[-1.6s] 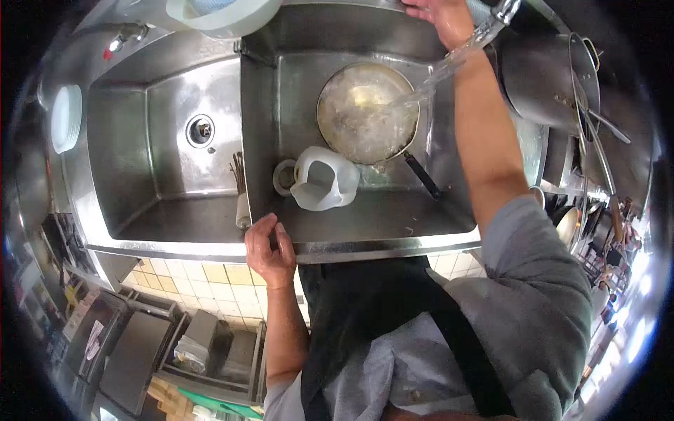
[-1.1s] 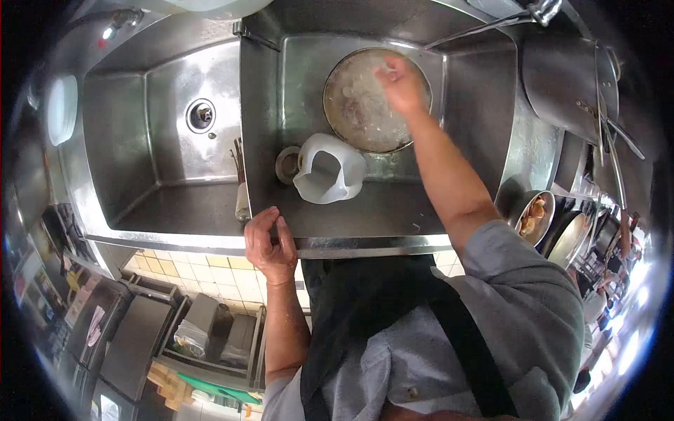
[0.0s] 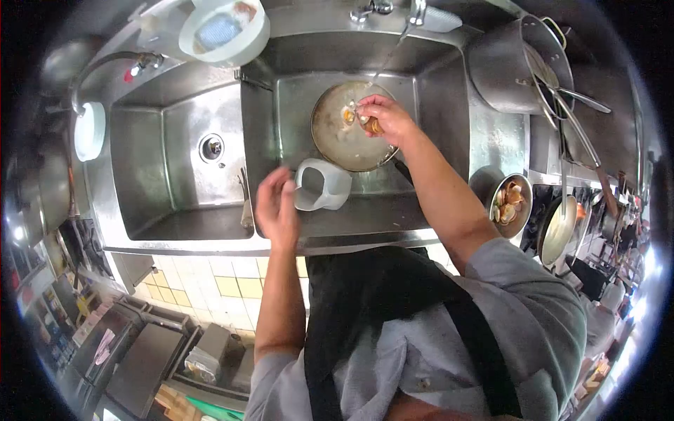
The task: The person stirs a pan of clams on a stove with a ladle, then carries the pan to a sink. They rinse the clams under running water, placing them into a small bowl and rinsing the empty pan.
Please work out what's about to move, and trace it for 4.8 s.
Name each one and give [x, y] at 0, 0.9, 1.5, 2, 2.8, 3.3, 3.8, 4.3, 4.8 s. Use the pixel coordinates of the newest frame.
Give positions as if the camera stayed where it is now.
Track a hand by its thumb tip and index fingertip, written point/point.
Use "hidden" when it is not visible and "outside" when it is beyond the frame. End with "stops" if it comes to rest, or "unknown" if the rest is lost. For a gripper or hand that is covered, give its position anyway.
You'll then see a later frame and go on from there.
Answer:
handful of clams: [363, 119] [358, 115] [371, 98] [379, 108] [512, 202] hidden hidden hidden hidden
left hand: [290, 182]/[284, 169] [345, 95]/[358, 91] [369, 82]/[374, 79] [379, 91]/[376, 88] [479, 167]/[482, 155] [274, 200]/[270, 192] [273, 221]/[271, 216] [274, 223]/[271, 218] [280, 203]/[276, 196]
right hand: [359, 111]/[359, 108] [392, 1]/[379, 10] [392, 56]/[389, 53] [386, 93]/[377, 89] [520, 185]/[525, 176] [396, 158]/[402, 136] [333, 146]/[342, 119] [359, 151]/[359, 143] [351, 136]/[352, 137]

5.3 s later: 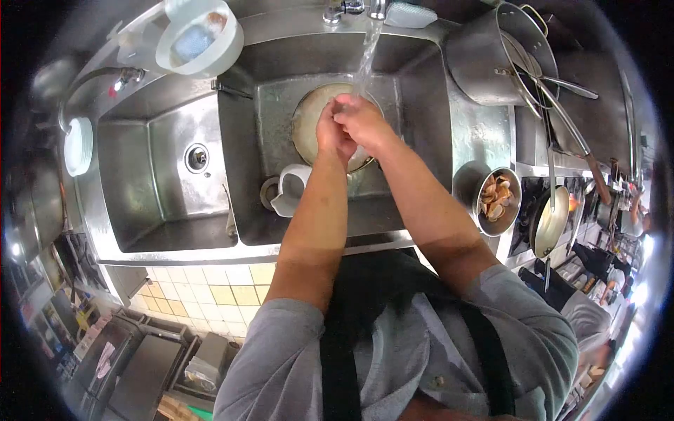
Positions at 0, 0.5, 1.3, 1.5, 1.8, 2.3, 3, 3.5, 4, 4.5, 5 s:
handful of clams: [341, 117] [320, 133] [265, 209] [268, 210] [264, 211] [269, 209] [326, 147] [344, 121] [347, 112] [365, 98] [365, 92]
left hand: [332, 101]/[346, 98] [314, 116]/[319, 115] [245, 191]/[259, 182] [250, 192]/[262, 183] [245, 195]/[257, 186] [249, 192]/[262, 182] [307, 119]/[325, 116] [339, 95]/[349, 91] [344, 85]/[353, 82] [370, 78]/[366, 74] [351, 65]/[357, 59]
right hand: [339, 111]/[335, 102] [351, 7]/[353, 6] [333, 148]/[339, 135] [335, 164]/[334, 159] [354, 138]/[350, 133] [341, 162]/[337, 160] [345, 136]/[337, 128] [371, 9]/[365, 16] outside/[352, 1] [383, 78]/[365, 77] [388, 71]/[370, 64]

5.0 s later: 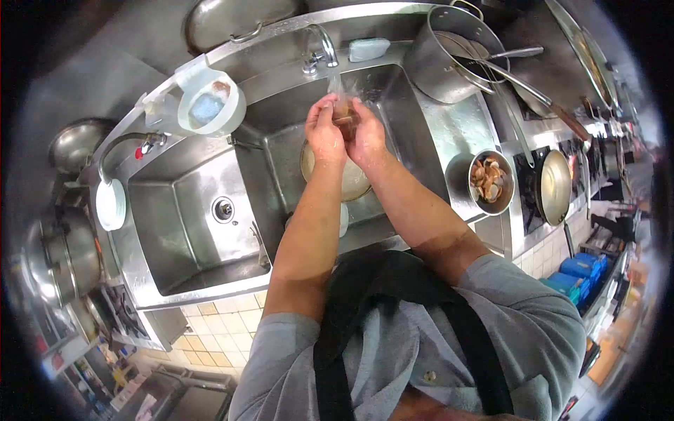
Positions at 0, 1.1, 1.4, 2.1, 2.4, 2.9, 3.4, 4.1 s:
frying pan with black handle: [339, 166] [339, 166] [339, 166] [335, 161] [330, 160] [322, 152] [345, 138] [290, 158]
left hand: [329, 103]/[332, 98] [460, 150]/[457, 140] [337, 106]/[334, 100] [346, 208]/[353, 207] [345, 192]/[352, 191] [340, 232]/[335, 233] [346, 226]/[341, 227] [299, 222]/[293, 222]
right hand: [358, 100]/[343, 98] [521, 191]/[521, 179] [437, 201]/[434, 185] [373, 205]/[382, 210] [351, 200]/[353, 206] [325, 190]/[333, 190] [323, 158]/[317, 149] [551, 244]/[556, 239]

